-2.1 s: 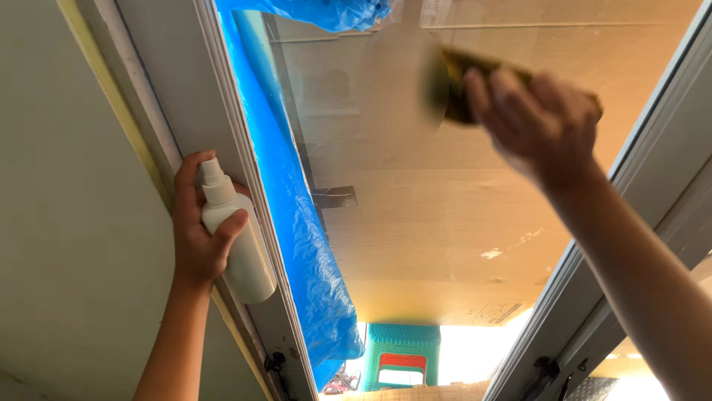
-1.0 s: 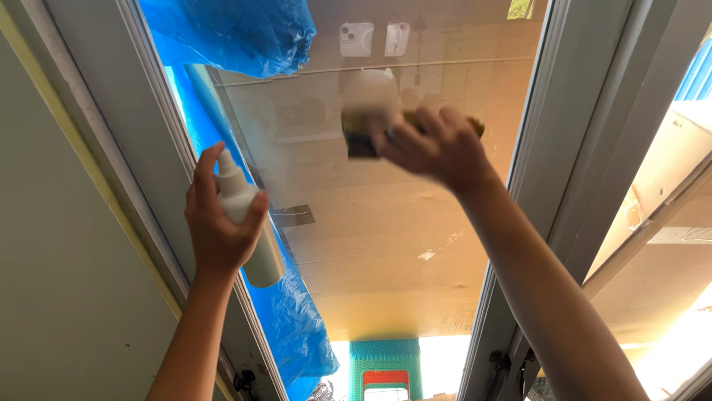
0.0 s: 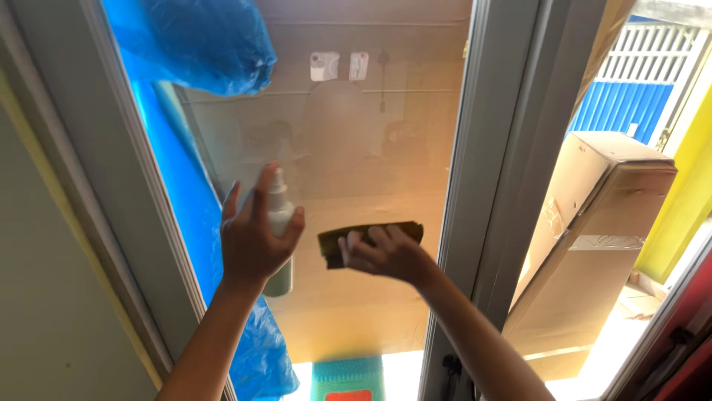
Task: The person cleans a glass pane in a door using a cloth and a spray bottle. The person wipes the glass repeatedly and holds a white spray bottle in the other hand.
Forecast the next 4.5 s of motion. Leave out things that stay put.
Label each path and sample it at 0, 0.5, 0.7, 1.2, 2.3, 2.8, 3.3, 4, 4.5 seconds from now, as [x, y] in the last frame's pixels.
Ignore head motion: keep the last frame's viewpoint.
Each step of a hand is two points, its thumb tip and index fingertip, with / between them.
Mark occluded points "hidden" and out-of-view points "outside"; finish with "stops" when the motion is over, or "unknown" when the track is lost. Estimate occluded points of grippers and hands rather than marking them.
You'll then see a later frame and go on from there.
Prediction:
white spray bottle: [278, 232] [285, 241] [280, 240] [321, 240] [360, 291] [364, 309] [394, 308] [394, 313] [350, 349]
folded olive green cloth: [365, 243] [386, 119] [384, 80] [403, 194] [422, 164] [417, 264] [467, 236] [470, 241] [431, 257]
left hand: [299, 212]/[272, 163] [305, 221]/[286, 172] [301, 219]/[279, 171] [340, 220]/[318, 174] [377, 281]/[366, 242] [381, 295]/[369, 254] [411, 287]/[401, 249] [405, 293]/[395, 272] [362, 326]/[335, 304]
right hand: [355, 243]/[344, 238] [386, 122]/[379, 113] [401, 87]/[390, 78] [389, 193]/[379, 186] [411, 163]/[411, 155] [409, 266]/[405, 255] [460, 230]/[475, 227] [464, 236]/[480, 228] [427, 246]/[440, 249]

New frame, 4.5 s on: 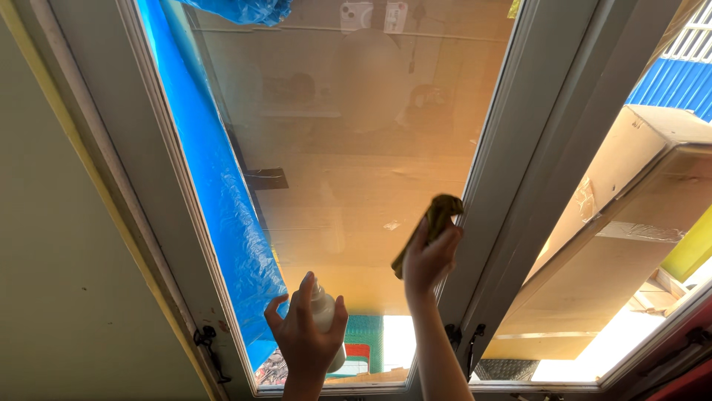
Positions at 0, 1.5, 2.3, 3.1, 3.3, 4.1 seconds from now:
white spray bottle: [324, 325] [327, 315] [352, 300] [327, 303] [301, 301] [254, 304]
folded olive green cloth: [429, 232] [350, 229] [431, 250] [439, 225] [431, 223] [405, 211]
left hand: [340, 301]/[311, 277] [341, 292]/[312, 265] [368, 284]/[331, 262] [341, 284]/[312, 259] [317, 280]/[289, 253] [271, 286]/[240, 261]
right hand: [426, 219]/[441, 224] [350, 236]/[362, 220] [425, 249]/[446, 245] [435, 217]/[449, 215] [428, 217]/[441, 217] [406, 200]/[422, 201]

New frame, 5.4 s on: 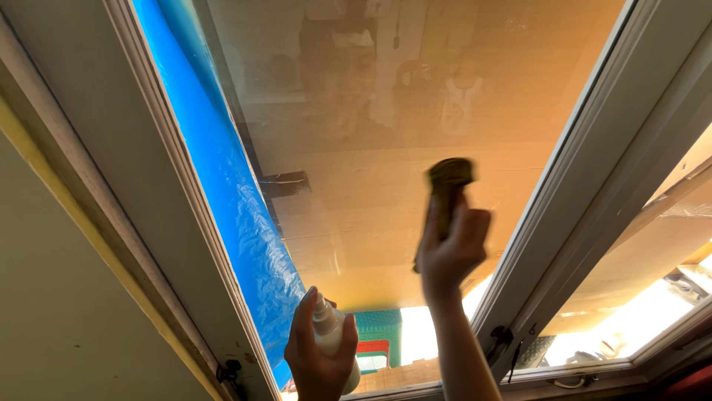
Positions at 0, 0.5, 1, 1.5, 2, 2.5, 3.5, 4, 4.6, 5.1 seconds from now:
white spray bottle: [334, 342] [344, 338] [345, 335] [362, 331] [365, 335] [361, 338] [360, 338] [341, 341] [341, 340] [346, 336]
folded olive green cloth: [445, 204] [462, 256] [510, 206] [393, 225] [507, 246] [415, 234] [529, 211] [393, 195] [462, 204] [500, 208]
left hand: [351, 319]/[312, 291] [364, 318]/[330, 288] [364, 316]/[330, 285] [380, 313]/[347, 282] [384, 317]/[352, 283] [380, 318]/[346, 288] [378, 317]/[345, 287] [359, 320]/[324, 293] [359, 318]/[326, 291] [365, 316]/[332, 289]
right hand: [442, 198]/[462, 195] [453, 258]/[467, 259] [508, 191]/[529, 189] [397, 236]/[410, 220] [498, 242]/[512, 249] [409, 237]/[427, 242] [521, 200]/[550, 196] [374, 203]/[412, 185] [457, 201]/[476, 189] [502, 194]/[537, 186]

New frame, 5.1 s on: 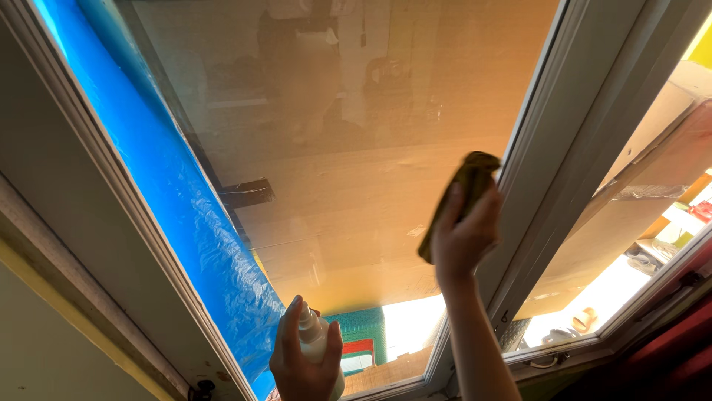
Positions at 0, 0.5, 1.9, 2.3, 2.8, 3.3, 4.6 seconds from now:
white spray bottle: [316, 349] [302, 358] [312, 354] [314, 354] [322, 356] [325, 359] [323, 366]
folded olive green cloth: [461, 200] [322, 202] [324, 190] [434, 201] [457, 227] [360, 236] [441, 244]
left hand: [335, 325]/[297, 300] [321, 330]/[279, 308] [331, 331]/[295, 304] [333, 332]/[298, 305] [342, 332]/[306, 307] [342, 334]/[306, 308] [342, 342]/[306, 315]
right hand: [462, 186]/[494, 176] [323, 215]/[335, 193] [334, 202]/[343, 176] [433, 198]/[448, 183] [452, 222]/[472, 212] [361, 247]/[375, 229] [445, 242]/[460, 225]

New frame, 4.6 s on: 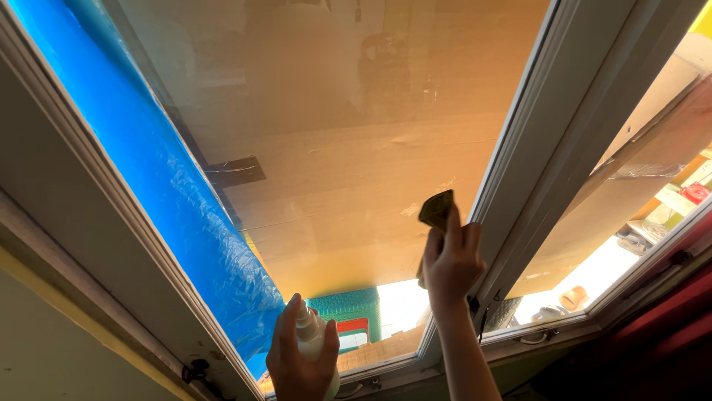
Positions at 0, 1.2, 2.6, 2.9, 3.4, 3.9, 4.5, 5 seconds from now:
white spray bottle: [313, 349] [250, 354] [231, 376] [226, 391] [234, 395] [232, 400] outside [236, 385]
folded olive green cloth: [435, 226] [410, 226] [386, 210] [251, 232] [414, 215] [359, 216] [291, 256] [427, 224]
left hand: [333, 324]/[295, 298] [275, 335]/[233, 324] [260, 350]/[206, 341] [257, 362]/[200, 354] [265, 366]/[208, 356] [260, 371]/[202, 362] [252, 375]/[196, 366] [265, 358]/[211, 346]
right hand: [439, 225]/[454, 206] [405, 216]/[431, 203] [373, 202]/[401, 188] [259, 236]/[261, 209] [409, 210]/[430, 193] [356, 211]/[377, 195] [287, 267]/[299, 246] [433, 209]/[454, 205]

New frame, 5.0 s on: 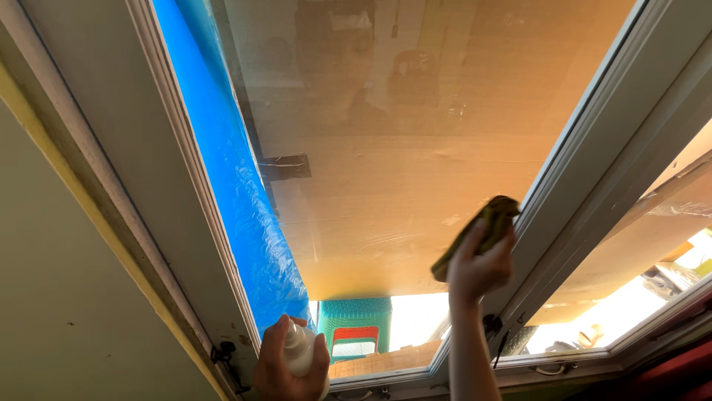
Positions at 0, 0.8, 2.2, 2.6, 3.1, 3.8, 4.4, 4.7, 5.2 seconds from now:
white spray bottle: [299, 354] [271, 364] [262, 360] [285, 348] [293, 351] [297, 341] stops
folded olive green cloth: [478, 234] [324, 201] [317, 262] [402, 201] [339, 248] [375, 164] [329, 276] [411, 244] [359, 175]
left hand: [323, 335]/[283, 316] [297, 344]/[250, 330] [288, 341]/[243, 327] [310, 333]/[270, 313] [318, 335]/[278, 315] [319, 329]/[284, 308] [315, 330]/[278, 309] [318, 330]/[283, 308] [319, 335]/[285, 313]
right hand: [486, 221]/[506, 219] [324, 207]/[342, 180] [300, 267]/[282, 256] [410, 196]/[394, 187] [327, 246]/[307, 237] [378, 167]/[376, 150] [314, 278]/[297, 268] [410, 245]/[418, 246] [357, 179]/[377, 158]

